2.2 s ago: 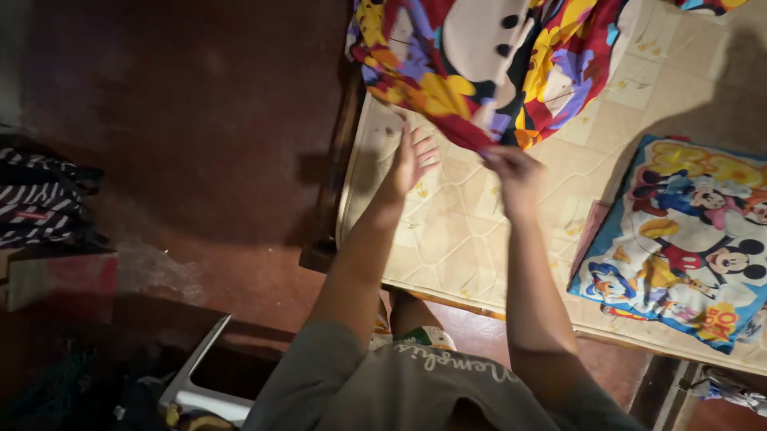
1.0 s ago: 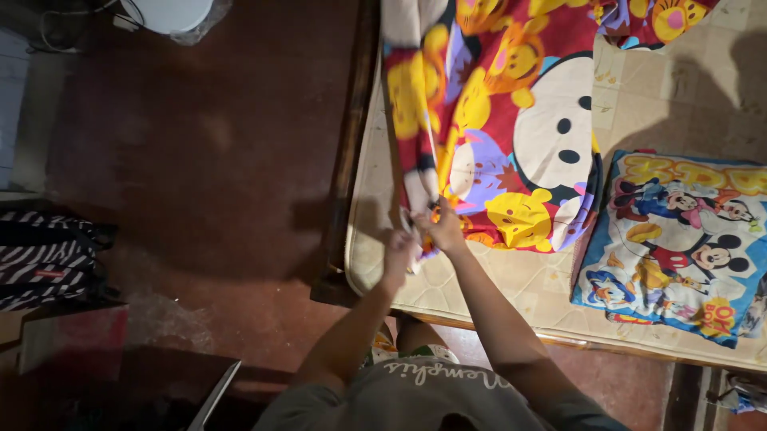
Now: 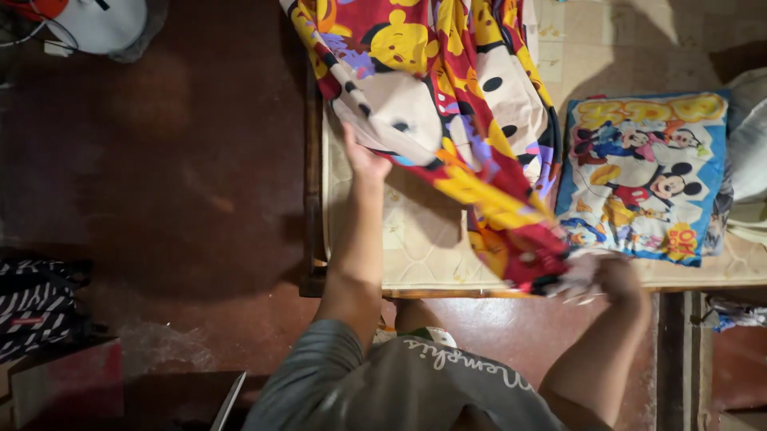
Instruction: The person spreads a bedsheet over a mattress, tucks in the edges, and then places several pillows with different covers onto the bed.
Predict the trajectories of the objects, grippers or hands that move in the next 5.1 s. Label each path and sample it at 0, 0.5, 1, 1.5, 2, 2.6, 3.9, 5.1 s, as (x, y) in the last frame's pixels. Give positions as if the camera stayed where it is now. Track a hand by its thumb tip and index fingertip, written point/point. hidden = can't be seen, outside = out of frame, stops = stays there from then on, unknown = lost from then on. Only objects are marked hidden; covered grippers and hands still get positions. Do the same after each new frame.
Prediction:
red cartoon-print bedsheet: (443, 114) (461, 119) (466, 139) (487, 155) (462, 169) (456, 186) (456, 217) (463, 203)
left hand: (344, 121)/(364, 108) (462, 176)/(466, 168) (356, 170)/(370, 159) (416, 200)/(428, 191) (332, 229)/(340, 213) (307, 282)/(308, 276) (329, 244)/(334, 244) (333, 207)/(323, 188)
right hand: (600, 264)/(589, 262) (473, 218)/(478, 208) (611, 234)/(654, 233) (478, 257)/(475, 258) (497, 267)/(500, 265) (403, 305)/(389, 280) (426, 289)/(440, 283) (382, 285)/(374, 265)

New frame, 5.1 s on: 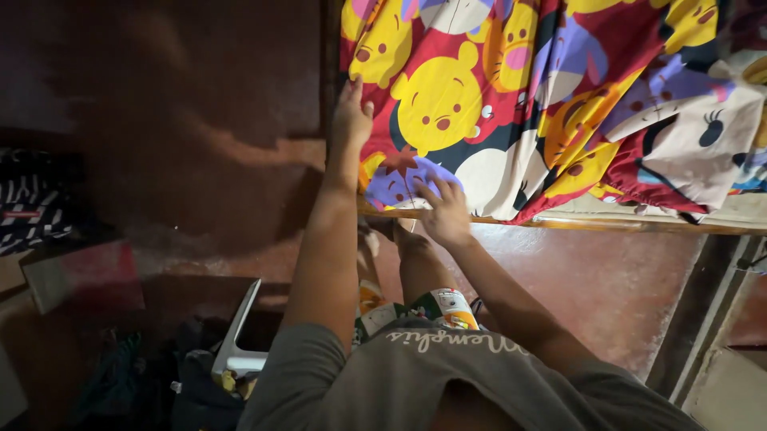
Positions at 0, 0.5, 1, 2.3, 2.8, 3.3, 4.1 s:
red cartoon-print bedsheet: (551, 108) (526, 92) (517, 76) outside outside outside outside
left hand: (365, 105)/(354, 77) (350, 136)/(353, 136) (344, 23)/(346, 1) outside outside outside unknown
right hand: (424, 210)/(418, 184) (387, 163)/(419, 129) (359, 147)/(401, 119) outside outside outside outside

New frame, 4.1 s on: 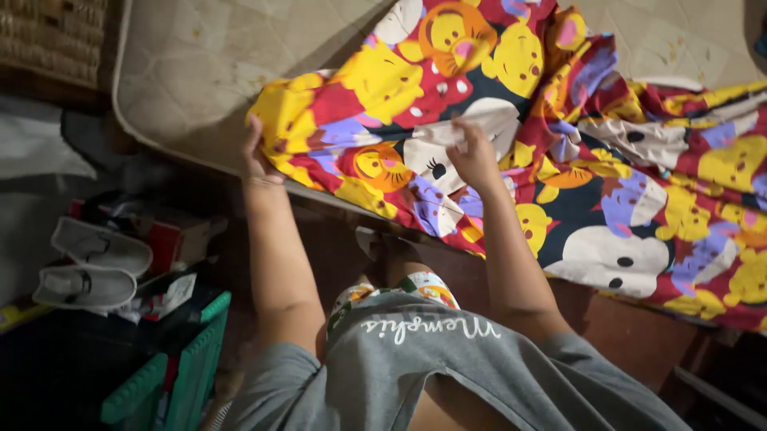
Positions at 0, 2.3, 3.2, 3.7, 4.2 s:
red cartoon-print bedsheet: (539, 162) (341, 99) (329, 97) (323, 81) (317, 82)
left hand: (252, 119)/(272, 104) (157, 143)/(172, 144) (276, 121)/(281, 117) (252, 100)/(261, 101) (253, 87)/(264, 91)

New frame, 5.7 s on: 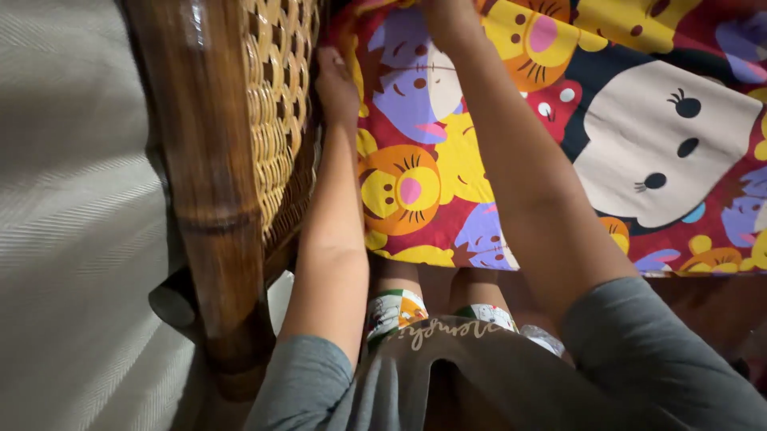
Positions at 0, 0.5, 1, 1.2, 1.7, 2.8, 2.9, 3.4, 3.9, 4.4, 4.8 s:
red cartoon-print bedsheet: (575, 138) (562, 162) (559, 166) (553, 174) (608, 176) (741, 125) (727, 121) (691, 139) (711, 122) (688, 36) outside
left hand: (339, 56)/(338, 50) (330, 219)/(345, 210) (357, 223)/(351, 213) (355, 218)/(344, 210) (448, 214)/(409, 197) (547, 24)/outside (546, 20)/outside (568, 50)/(558, 69) outside unknown

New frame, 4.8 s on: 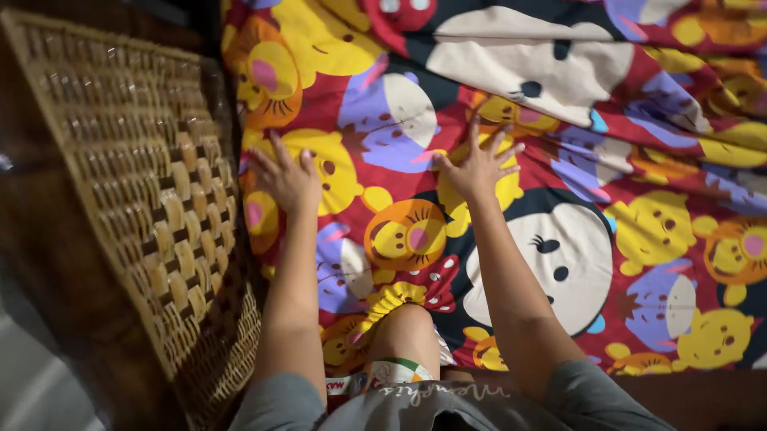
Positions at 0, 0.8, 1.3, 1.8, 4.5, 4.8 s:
red cartoon-print bedsheet: (503, 180) (463, 119) (485, 92) (465, 105) outside outside
left hand: (305, 153)/(271, 135) (329, 36)/(292, 5) (328, 46)/(300, 22) (334, 59)/(312, 45) (335, 57)/(329, 32) (338, 63)/(330, 44)
right hand: (435, 159)/(478, 114) outside (402, 15)/outside (424, 5)/(410, 12) outside outside

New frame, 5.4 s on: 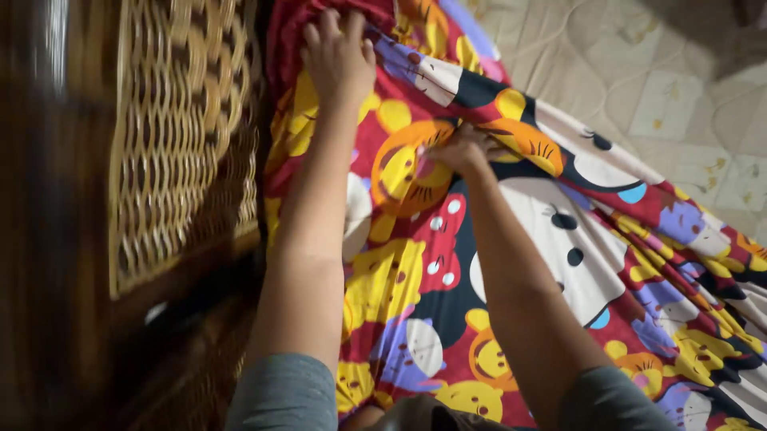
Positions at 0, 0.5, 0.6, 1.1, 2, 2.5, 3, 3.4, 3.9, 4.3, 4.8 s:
red cartoon-print bedsheet: (491, 239) (491, 230) (488, 232) (492, 223) (504, 161) (501, 127) (513, 39) (499, 4) (500, 11) (498, 12) outside
left hand: (367, 45)/(360, 12) outside outside outside outside outside outside outside outside outside outside
right hand: (421, 151)/(464, 112) (413, 157)/(439, 141) (413, 154)/(439, 144) (415, 161)/(437, 142) (409, 177)/(456, 149) outside outside outside outside outside outside

